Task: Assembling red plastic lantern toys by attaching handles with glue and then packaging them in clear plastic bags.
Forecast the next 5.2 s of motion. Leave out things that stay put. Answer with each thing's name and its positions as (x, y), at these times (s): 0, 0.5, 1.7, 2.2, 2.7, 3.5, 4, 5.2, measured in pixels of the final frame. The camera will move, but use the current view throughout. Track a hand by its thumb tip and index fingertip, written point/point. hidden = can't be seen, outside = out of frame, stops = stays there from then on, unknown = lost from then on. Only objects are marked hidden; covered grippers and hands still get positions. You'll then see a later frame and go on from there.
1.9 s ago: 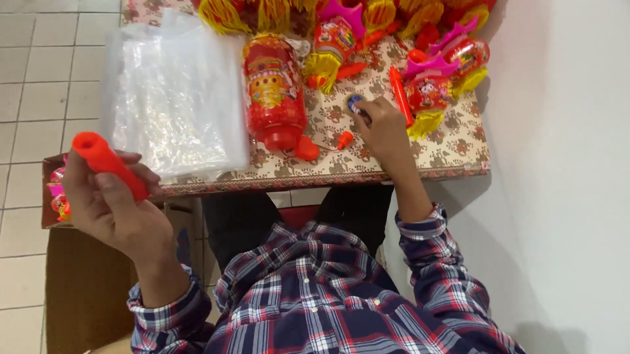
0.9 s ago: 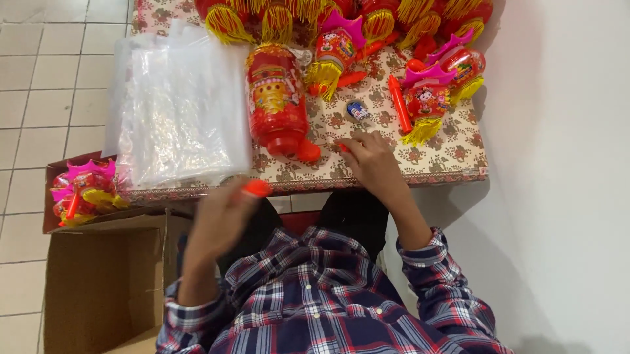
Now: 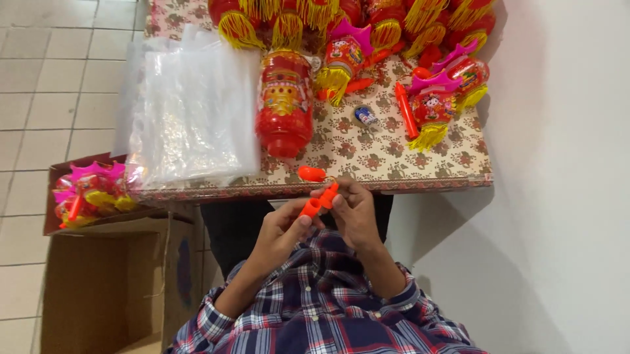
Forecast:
red plastic handle stick: (309, 211) (313, 213) (319, 243) (317, 221) (324, 221) (331, 224) (322, 224) (330, 206)
large red lantern with yellow tassel: (285, 102) (285, 102) (300, 117) (294, 127) stops
left hand: (310, 216)/(320, 202) (312, 218)/(320, 203) (318, 227)/(330, 244) (330, 229)/(324, 214) (324, 220)/(330, 220) (327, 231)/(338, 218) (336, 235)/(327, 216) (334, 218)/(330, 204)
right hand: (336, 195)/(328, 183) (327, 207)/(332, 192) (338, 223)/(328, 211) (329, 215)/(327, 200) (335, 216)/(324, 203) (345, 225)/(335, 207) (333, 225)/(333, 208) (328, 197)/(326, 195)

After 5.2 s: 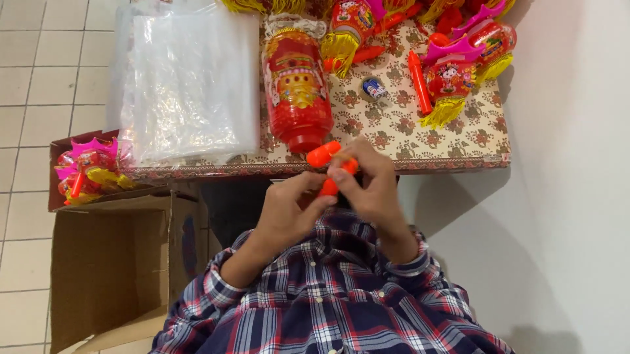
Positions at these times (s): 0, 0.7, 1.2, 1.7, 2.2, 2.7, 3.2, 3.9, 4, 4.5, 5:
red plastic handle stick: (332, 185) (281, 189) (183, 125) (202, 130) (120, 129) (114, 129) (235, 128) (276, 135) (276, 136) (248, 124) (239, 115)
large red lantern with yellow tassel: (296, 90) (293, 103) (308, 110) (261, 138) (183, 123) (179, 133) (283, 137) (332, 151) (330, 142) (300, 136) (283, 122)
frayed white rag: (298, 24) (298, 24) (298, 24) (298, 24) (277, 32) (279, 98) (370, 106) (376, 140) (375, 134) (330, 225) (311, 198)
left hand: (336, 198)/(332, 183) (297, 209)/(298, 169) (210, 144)/(213, 131) (248, 161)/(228, 101) (152, 161)/(150, 104) (141, 162)/(142, 100) (271, 150)/(247, 111) (309, 176)/(298, 119) (302, 159)/(291, 112) (283, 169)/(272, 112) (275, 144)/(276, 109)
right hand: (328, 175)/(327, 173) (323, 156)/(315, 100) (312, 160)/(347, 62) (327, 96)/(290, 93) (303, 56)/(283, 22) (292, 118)/(288, 101) (366, 95)/(371, 106) (394, 113)/(393, 53) (394, 106)/(389, 56) (294, 195)/(290, 173) (299, 177)/(313, 128)

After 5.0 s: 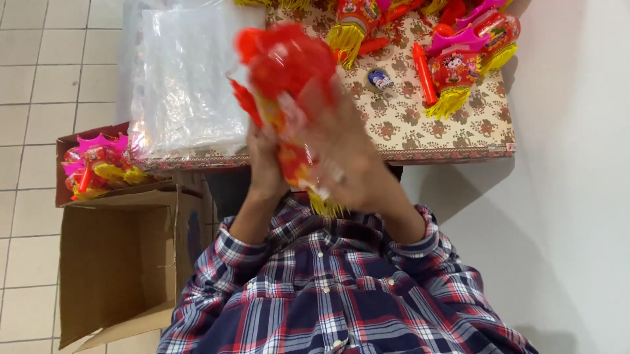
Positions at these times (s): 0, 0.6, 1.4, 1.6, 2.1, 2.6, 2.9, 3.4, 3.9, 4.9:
red plastic handle stick: (247, 103) (292, 132) (287, 149) (272, 133) (236, 123) (288, 155) (256, 137) (285, 165) (269, 147) (290, 160)
large red lantern with yellow tassel: (293, 106) (348, 139) (343, 163) (326, 140) (293, 116) (345, 139) (306, 113) (346, 172) (327, 166) (345, 166)
frayed white rag: (320, 182) (398, 118) (404, 114) (434, 126) (318, 201) (398, 124) (318, 189) (399, 131) (362, 170) (392, 110)
left hand: (283, 131)/(282, 99) (307, 146)/(312, 104) (304, 186)/(327, 145) (292, 172)/(319, 129) (271, 146)/(291, 122) (317, 167)/(302, 105) (305, 151)/(286, 105) (309, 200)/(329, 141) (278, 171)/(314, 126) (323, 196)/(336, 146)
right hand: (307, 163)/(321, 113) (397, 95)/(405, 62) (424, 92)/(428, 66) (489, 102)/(454, 113) (316, 181)/(302, 159) (402, 110)/(388, 70) (301, 179)/(337, 114) (392, 122)/(387, 76) (362, 159)/(346, 131) (392, 98)/(406, 36)

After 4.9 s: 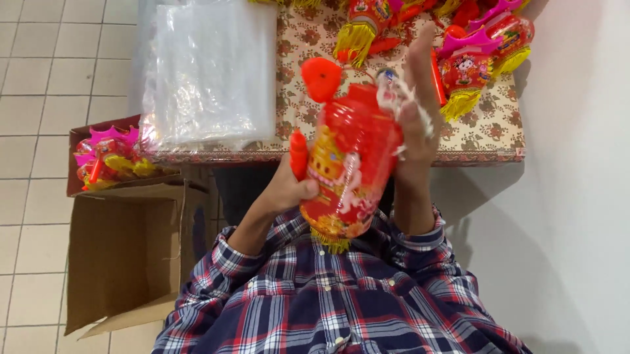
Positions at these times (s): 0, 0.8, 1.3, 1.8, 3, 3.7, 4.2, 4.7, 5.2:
red plastic handle stick: (298, 155) (284, 153) (296, 165) (294, 166) (305, 164) (295, 162) (268, 140) (313, 176) (302, 166)
large red lantern with yellow tassel: (352, 163) (340, 169) (343, 172) (348, 175) (347, 179) (356, 169) (325, 160) (364, 170) (357, 187)
frayed white rag: (404, 106) (393, 156) (384, 137) (399, 138) (380, 159) (403, 141) (364, 194) (404, 142) (407, 161)
left hand: (330, 192)/(345, 143) (306, 197)/(324, 144) (320, 213)/(320, 111) (323, 214)/(333, 123) (337, 201)/(334, 127) (329, 185)/(326, 122) (324, 195)/(332, 138) (349, 211)/(352, 162) (321, 211)/(351, 156)
right hand: (404, 96)/(420, 34) (388, 139)/(378, 100) (398, 104)/(376, 90) (403, 139)/(418, 76) (382, 159)/(375, 119) (416, 133)/(395, 94) (368, 188)/(386, 110) (423, 139)/(411, 97) (417, 156)/(422, 100)

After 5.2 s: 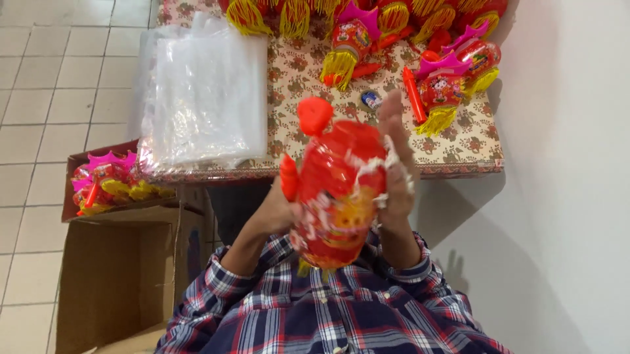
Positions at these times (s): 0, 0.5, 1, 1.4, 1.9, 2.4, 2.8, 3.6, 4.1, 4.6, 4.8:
red plastic handle stick: (289, 178) (265, 166) (297, 189) (328, 207) (296, 174) (259, 156) (282, 171) (289, 183) (274, 124) (274, 124) (280, 135)
large red lantern with yellow tassel: (340, 195) (317, 164) (344, 201) (342, 167) (347, 188) (313, 158) (334, 184) (351, 197) (326, 127) (323, 128) (340, 126)
frayed white rag: (382, 167) (347, 191) (391, 160) (371, 169) (395, 160) (343, 182) (378, 142) (418, 135) (346, 185) (355, 194) (366, 186)
left hand: (307, 218)/(336, 168) (331, 208)/(321, 168) (327, 234)/(334, 171) (351, 207)/(319, 144) (318, 216)/(336, 149) (310, 186)/(304, 147) (329, 214)/(325, 157) (314, 227)/(340, 170) (291, 125)/(317, 125) (276, 140)/(319, 125) (295, 141)/(311, 115)
right hand: (391, 162)/(390, 113) (351, 197)/(332, 165) (399, 149)/(383, 106) (377, 163)/(373, 123) (433, 137)/(409, 101) (347, 189)/(326, 156) (381, 137)/(386, 110) (394, 155)/(376, 105) (351, 198)/(332, 124) (367, 194)/(342, 161) (374, 176)/(345, 148)

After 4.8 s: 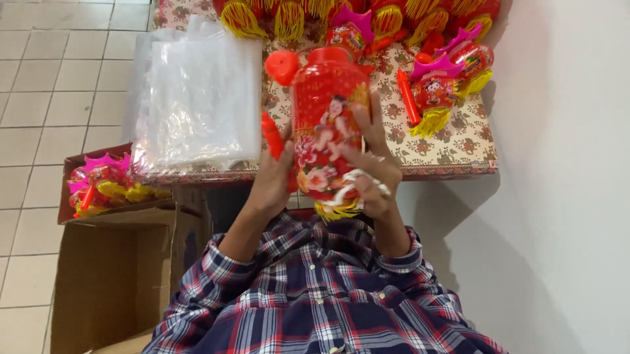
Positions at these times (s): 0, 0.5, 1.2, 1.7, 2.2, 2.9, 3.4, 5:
red plastic handle stick: (273, 138) (266, 147) (253, 131) (262, 117) (152, 114) (92, 131) (122, 129) (245, 110)
large red lantern with yellow tassel: (331, 128) (317, 145) (303, 116) (303, 103) (209, 112) (146, 116) (172, 114) (294, 118)
frayed white rag: (354, 187) (361, 188) hidden hidden (321, 96) (321, 96) (321, 96) hidden
clear plastic bag: (204, 103) (204, 103) (204, 103) (204, 103) (216, 93) (228, 82) (247, 96) (448, 103)
left hand: (287, 144)/(304, 118) (280, 180)/(315, 142) (278, 150)/(286, 140) (282, 126)/(286, 107) (181, 132)/(194, 112) (115, 145)/(129, 110) (145, 138)/(156, 119) (255, 124)/(285, 100)
right hand: (363, 178)/(333, 149) (377, 174)/(374, 124) (340, 81)/(337, 87) (349, 114)/(342, 84) (240, 118)/(233, 107) (232, 128)/(217, 111) (271, 86)/(271, 80) (590, 51)/(609, 40)

